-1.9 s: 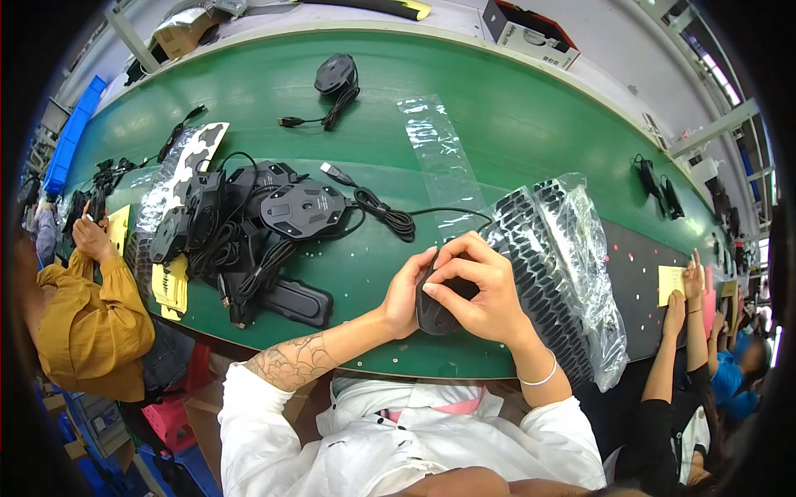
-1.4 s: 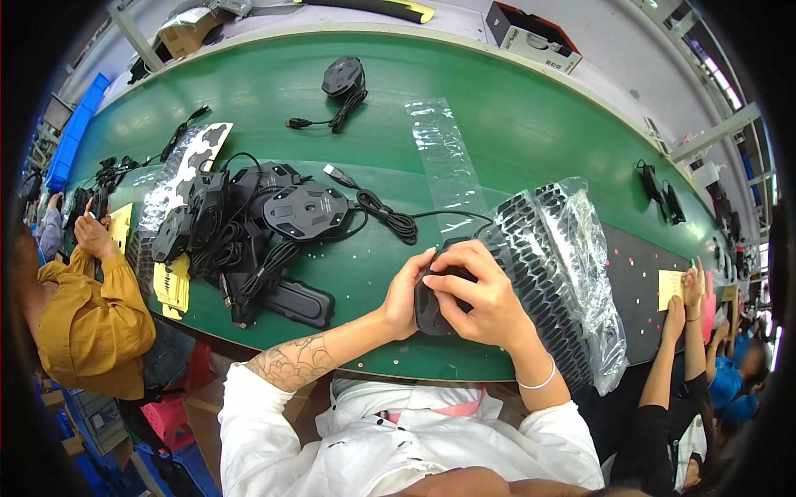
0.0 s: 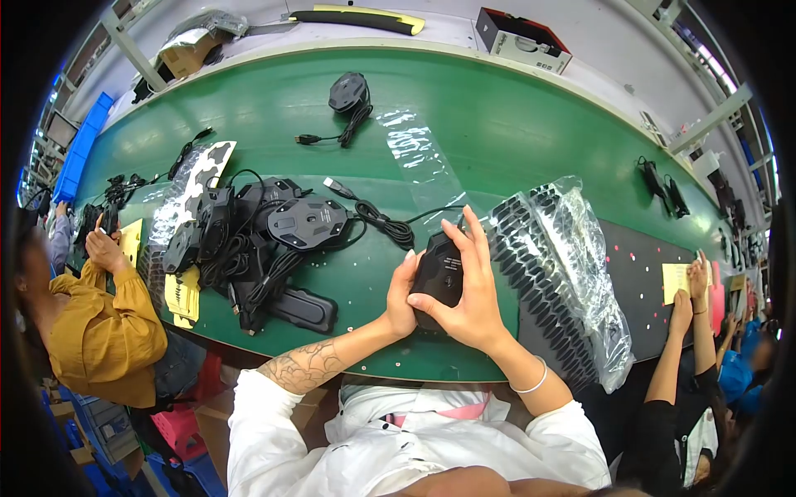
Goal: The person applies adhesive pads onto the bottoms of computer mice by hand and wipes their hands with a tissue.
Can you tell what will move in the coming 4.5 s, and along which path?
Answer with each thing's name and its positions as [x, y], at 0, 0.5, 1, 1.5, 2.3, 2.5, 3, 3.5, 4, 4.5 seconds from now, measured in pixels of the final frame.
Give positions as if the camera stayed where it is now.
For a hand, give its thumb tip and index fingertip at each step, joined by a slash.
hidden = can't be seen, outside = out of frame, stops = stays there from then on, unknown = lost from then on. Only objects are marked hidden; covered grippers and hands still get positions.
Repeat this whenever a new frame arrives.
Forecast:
black wired mouse: [439, 281] [467, 285] [543, 146] [594, 151] stops
black wired mouse: [307, 222] [307, 222] [307, 222] [307, 222] [442, 238] [434, 272] [439, 283] [439, 285] [457, 286] [457, 293]
small strip of black adhesive pads: hidden hidden [481, 287] [477, 299] [475, 274] [474, 268] [472, 252] [477, 257] hidden hidden
left hand: [411, 255]/[455, 248] [442, 257]/[471, 255] [468, 296]/[479, 281] [462, 300]/[473, 294] [423, 247]/[463, 249] [417, 251]/[446, 248] [442, 301]/[443, 260] [441, 302]/[442, 266] [449, 296]/[461, 273] [453, 301]/[463, 285]
right hand: [412, 299]/[447, 222] [468, 284]/[475, 225] [549, 130]/[553, 110] [394, 178]/[383, 143] [439, 281]/[410, 252] [448, 290]/[432, 279] [494, 246]/[495, 235] [482, 251]/[482, 241] [478, 261]/[479, 260] [467, 270]/[468, 268]

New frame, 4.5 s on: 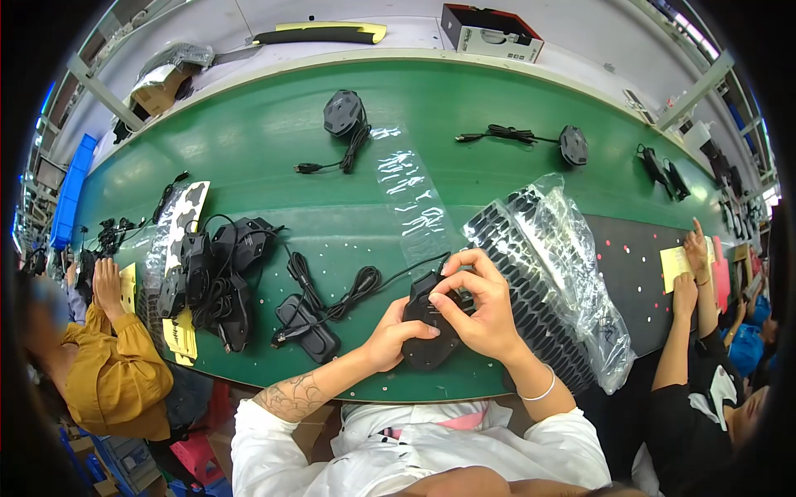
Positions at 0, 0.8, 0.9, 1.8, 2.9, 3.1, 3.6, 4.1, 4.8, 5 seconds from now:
black wired mouse: [432, 321] [431, 323] [431, 322] [427, 319] [430, 322] [429, 317] [425, 293] [428, 297] [425, 304] [415, 306]
left hand: [429, 329]/[440, 309] [428, 333]/[441, 312] [428, 333]/[441, 313] [424, 326]/[437, 302] [431, 335]/[446, 283] [433, 331]/[449, 282] [419, 315]/[419, 259] [421, 320]/[425, 266] [426, 328]/[429, 279] [414, 327]/[427, 282]
right hand: [437, 299]/[438, 297] [436, 301]/[439, 297] [437, 300]/[440, 297] [430, 296]/[439, 277] [441, 301]/[429, 287] [447, 292]/[437, 279] [462, 274]/[453, 256] [463, 272]/[453, 253] [460, 279]/[453, 270] [452, 278]/[450, 261]

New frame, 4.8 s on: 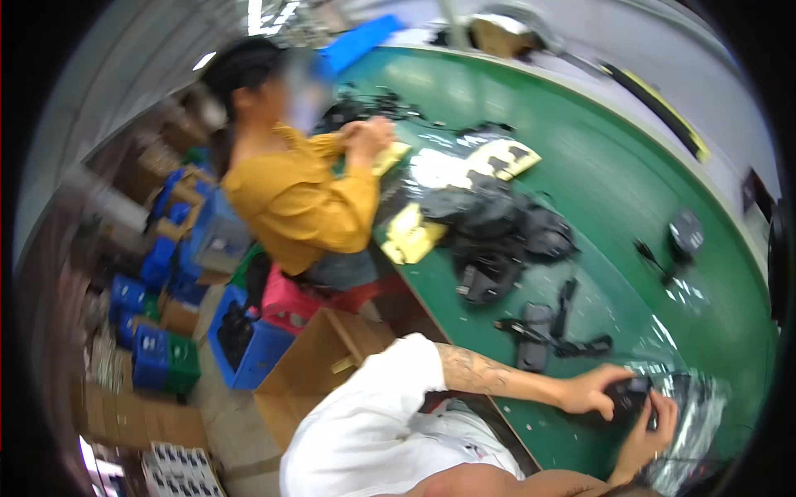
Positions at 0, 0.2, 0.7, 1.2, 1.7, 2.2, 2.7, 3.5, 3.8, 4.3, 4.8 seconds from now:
small strip of black adhesive pads: hidden hidden hidden [653, 419] hidden hidden hidden [652, 401] [652, 401] [651, 401] hidden
left hand: [603, 416]/[635, 386] [605, 409]/[636, 388] [604, 412]/[639, 385] [603, 412]/[634, 377] [604, 416]/[627, 396] [604, 415]/[626, 394] [612, 393]/[636, 375] [618, 418]/[640, 390] stops
right hand: [647, 404]/[650, 395] [647, 400]/[657, 388] [647, 403]/[652, 395] [649, 403]/[650, 403] [648, 402]/[646, 404] [650, 396]/[649, 396] [645, 407]/[647, 406] [637, 410]/[643, 406] [635, 410]/[641, 405] [635, 410]/[640, 407] [636, 410]/[638, 416]

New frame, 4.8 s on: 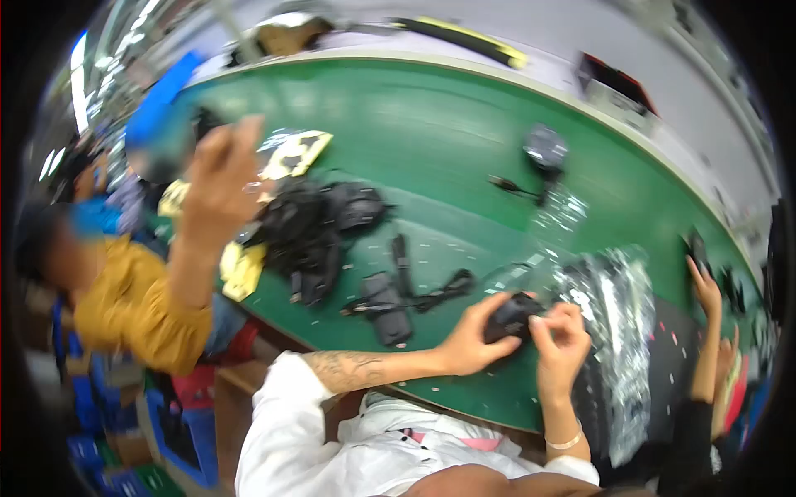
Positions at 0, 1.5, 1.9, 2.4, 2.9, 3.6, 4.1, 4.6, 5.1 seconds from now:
black wired mouse: [512, 321] [492, 326] [502, 326] [497, 338] [498, 325] [492, 300] [464, 304] [488, 318] [488, 318]
white tissue: hidden hidden hidden hidden [146, 215] [146, 215] [330, 270] [433, 355] [452, 383]
left hand: [512, 344]/[521, 300] [500, 332]/[509, 309] [495, 333]/[517, 309] [499, 346]/[513, 320] [506, 339]/[517, 312] [500, 314]/[497, 275] [478, 308]/[472, 274] [394, 385]/[389, 340] [428, 404]/[419, 368]
right hand: [532, 324]/[538, 329] [518, 321]/[524, 302] [516, 326]/[528, 303] [523, 320]/[521, 313] [551, 305]/[549, 291] [386, 333]/[360, 278] [345, 285]/[333, 270] [453, 371]/[463, 355] [471, 380]/[486, 352]

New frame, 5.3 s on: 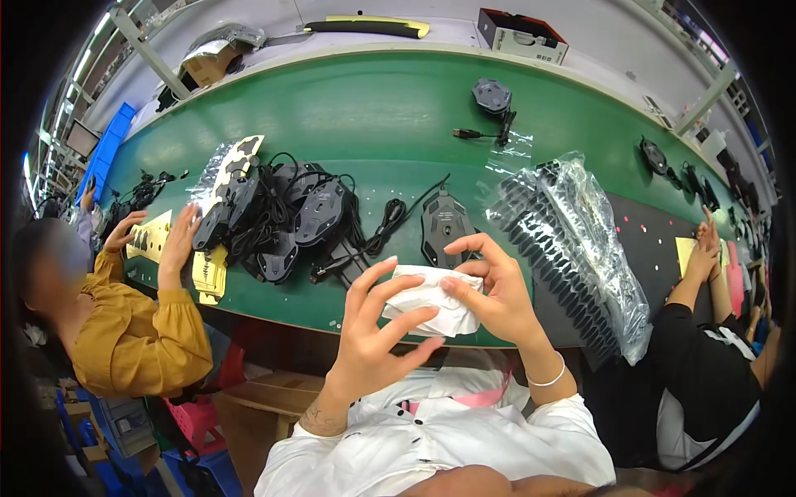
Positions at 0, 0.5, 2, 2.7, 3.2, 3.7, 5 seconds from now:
white tissue: [433, 301] [438, 296] [439, 301] [428, 302] [388, 313] [447, 304] [471, 439]
left hand: [434, 333]/[432, 308] [446, 320]/[443, 305] [405, 316]/[417, 302] [415, 316]/[431, 309] [394, 285]/[386, 278] [402, 311]/[410, 305] [408, 468]/[421, 452]
right hand: [447, 288]/[451, 255] [442, 313]/[435, 258] [452, 316]/[442, 256] [441, 321]/[427, 268] [430, 325]/[427, 282] [485, 270]/[488, 248] [540, 412]/[533, 420]

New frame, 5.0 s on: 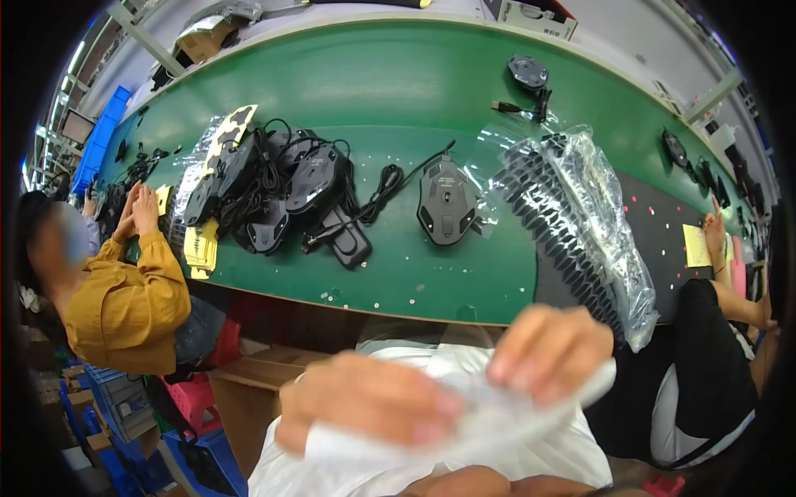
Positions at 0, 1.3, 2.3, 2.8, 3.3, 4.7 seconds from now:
white tissue: [466, 422] [466, 445] [419, 272] [437, 279] [414, 315] [477, 432]
left hand: [391, 465]/[407, 447] [327, 455]/[352, 436] [374, 294]/[351, 271] [447, 331]/[442, 298] [401, 341]/[374, 285] [417, 430]/[463, 304]
right hand: [544, 406]/[536, 414] [520, 462]/[507, 465] [464, 272]/[455, 269] [449, 284]/[446, 262] [453, 313]/[451, 300] [542, 432]/[544, 457]

